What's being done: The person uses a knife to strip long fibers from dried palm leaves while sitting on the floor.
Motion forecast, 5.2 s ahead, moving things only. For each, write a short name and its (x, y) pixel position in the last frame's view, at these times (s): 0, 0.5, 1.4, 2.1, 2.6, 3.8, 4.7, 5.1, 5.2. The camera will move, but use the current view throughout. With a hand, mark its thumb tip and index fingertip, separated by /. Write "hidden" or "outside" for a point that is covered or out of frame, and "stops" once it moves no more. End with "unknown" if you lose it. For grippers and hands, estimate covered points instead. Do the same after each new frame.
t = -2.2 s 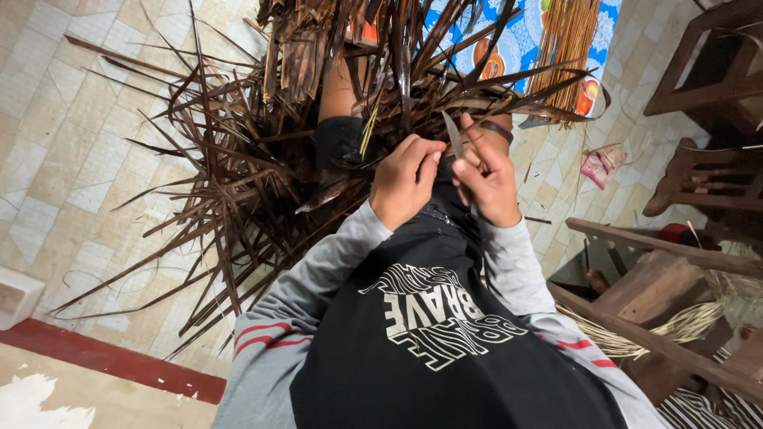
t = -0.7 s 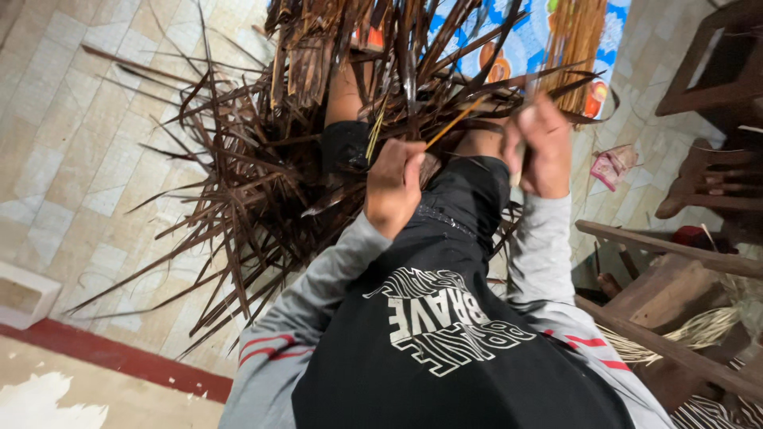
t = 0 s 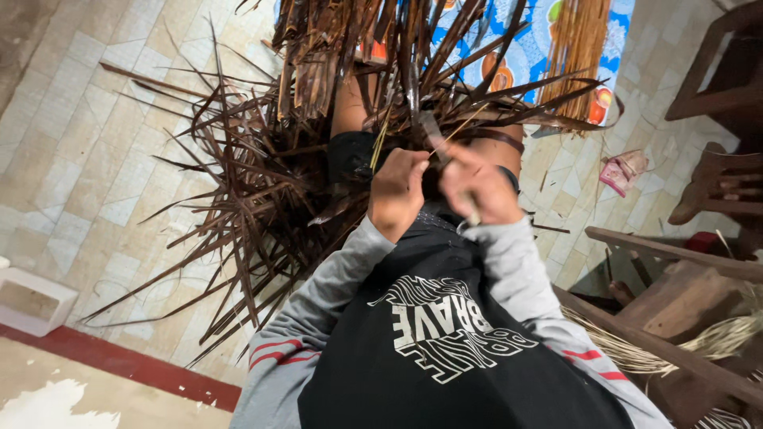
small knife with pale handle: (442, 153) (481, 133) (543, 154) (582, 132) (584, 128) (495, 150) (435, 111) hidden hidden
thin tan palm rib: (453, 133) (451, 137) (503, 107) (574, 85) hidden hidden hidden hidden hidden
bunch of dark dried palm leaves: (441, 74) (441, 74) (441, 74) (444, 78) (440, 73) (428, 70) (425, 77) (418, 78) (420, 79)
left hand: (420, 160)/(425, 160) (403, 148)/(415, 145) (441, 74)/(434, 29) (520, 118)/(525, 64) (510, 85)/(510, 70) (431, 79)/(438, 44) (426, 42)/(429, 56) (399, 38)/(409, 52) (397, 37)/(409, 52)
right hand: (453, 169)/(443, 139) (461, 147)/(471, 141) (516, 152)/(517, 151) (575, 113)/(574, 115) (574, 109)/(571, 113) (492, 172)/(521, 128) (433, 124)/(427, 107) (389, 137)/(386, 120) (391, 136)/(385, 118)

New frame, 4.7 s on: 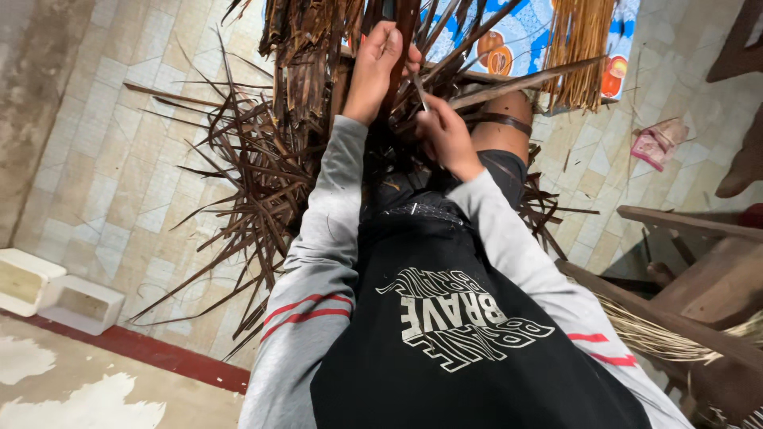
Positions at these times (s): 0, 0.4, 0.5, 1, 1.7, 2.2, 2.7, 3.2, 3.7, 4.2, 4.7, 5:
small knife with pale handle: (423, 100) hidden hidden hidden (412, 109) (400, 105) (399, 104) (404, 128) (403, 129) (396, 115) (432, 147) (540, 148)
bunch of dark dried palm leaves: (411, 66) (409, 66) (410, 67) (415, 67) (422, 70) (424, 76) (414, 71) (411, 74) (389, 84) (393, 87) stops
single palm leaf with thin rib: hidden hidden hidden hidden hidden hidden hidden hidden hidden (412, 62) (417, 76) (486, 104)
left hand: (399, 31)/(406, 45) (372, 30)/(385, 43) (368, 30)/(384, 43) (363, 47)/(380, 56) (405, 46)/(408, 21) (387, 54)/(386, 28) (393, 92)/(401, 97) (390, 92)/(398, 104) (369, 91)/(369, 110) (370, 108)/(371, 104) (362, 109)/(362, 110) (359, 106)/(355, 101)
right hand: (421, 114)/(416, 97) (383, 130)/(380, 113) (384, 129)/(378, 112) (389, 128)/(384, 101) (413, 122)/(414, 123) (401, 110)/(417, 129) (405, 106)/(416, 136) (404, 113)/(413, 147) (401, 117)/(413, 149) (402, 116)/(408, 145) (432, 112)/(436, 157) (546, 161)/(527, 187)

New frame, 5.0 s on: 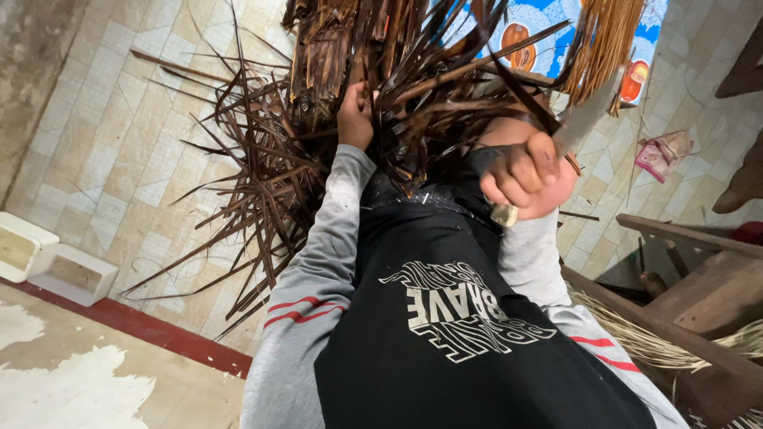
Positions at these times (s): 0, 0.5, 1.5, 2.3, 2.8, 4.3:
small knife with pale handle: (565, 138) (449, 171) (467, 158) (446, 175) (438, 162) (435, 111)
single palm leaf with thin rib: (515, 89) (448, 68) (447, 76) (454, 87) (441, 83) (434, 69)
left hand: (375, 89)/(372, 83) (437, 108)/(452, 116) (437, 174)/(437, 141) (449, 184)/(446, 145) (425, 187)/(416, 146) (404, 163)/(400, 158)
right hand: (571, 151)/(548, 177) (460, 134)/(451, 191) (470, 182)/(478, 143) (449, 197)/(445, 162) (444, 173)/(430, 152) (435, 117)/(421, 97)

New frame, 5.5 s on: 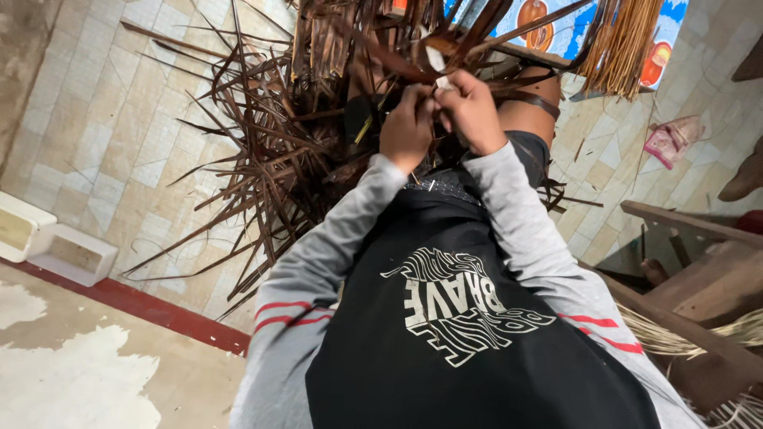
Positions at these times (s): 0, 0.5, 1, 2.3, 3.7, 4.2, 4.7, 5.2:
small knife with pale handle: (441, 79) (448, 93) (445, 73) (448, 95) (503, 101) (573, 75) (567, 88) (553, 93)
single palm leaf with thin rib: (434, 62) (438, 61) (431, 49) (438, 85) (487, 79) (519, 74) (526, 79) (536, 81)
left hand: (427, 103)/(428, 97) (428, 98)/(428, 103) (435, 92)/(432, 102) (424, 93)/(431, 104) (439, 114)/(446, 104) (457, 127)/(463, 121) (469, 131)/(480, 124) (473, 129)/(484, 127)
right hand: (436, 92)/(441, 91) (441, 84)/(451, 90) (447, 79)/(449, 77) (447, 95)/(436, 73) (513, 89)/(502, 58) (572, 61)/(548, 26) (552, 83)/(533, 42) (553, 93)/(549, 44)

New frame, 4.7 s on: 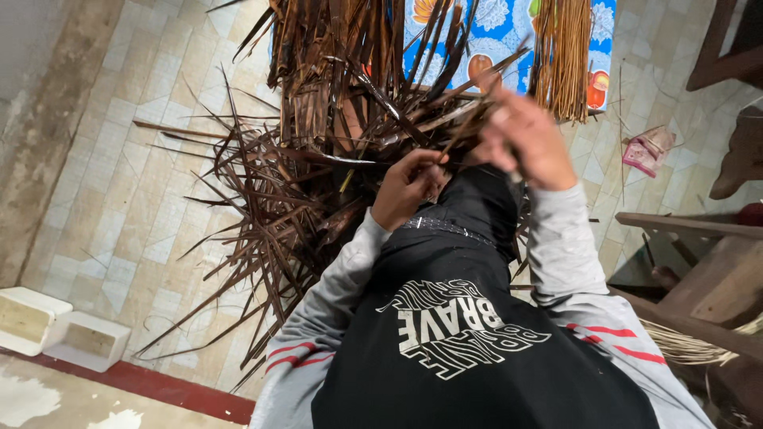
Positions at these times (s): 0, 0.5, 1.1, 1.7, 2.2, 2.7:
small knife with pale handle: (503, 119) (496, 125) (499, 118) (447, 162) (461, 111) (482, 124)
single palm leaf with thin rib: (472, 117) (481, 118) (474, 120) (448, 125) (451, 119) (465, 117)
left hand: (436, 166)/(445, 159) (439, 163)/(448, 161) (437, 159)/(451, 161) (436, 155)/(444, 170) (436, 179)/(449, 173) (430, 189)/(441, 181)
right hand: (489, 118)/(469, 88) (495, 125)/(485, 87) (504, 114)/(472, 92) (455, 171)/(437, 131) (461, 123)/(447, 90) (476, 121)/(461, 93)

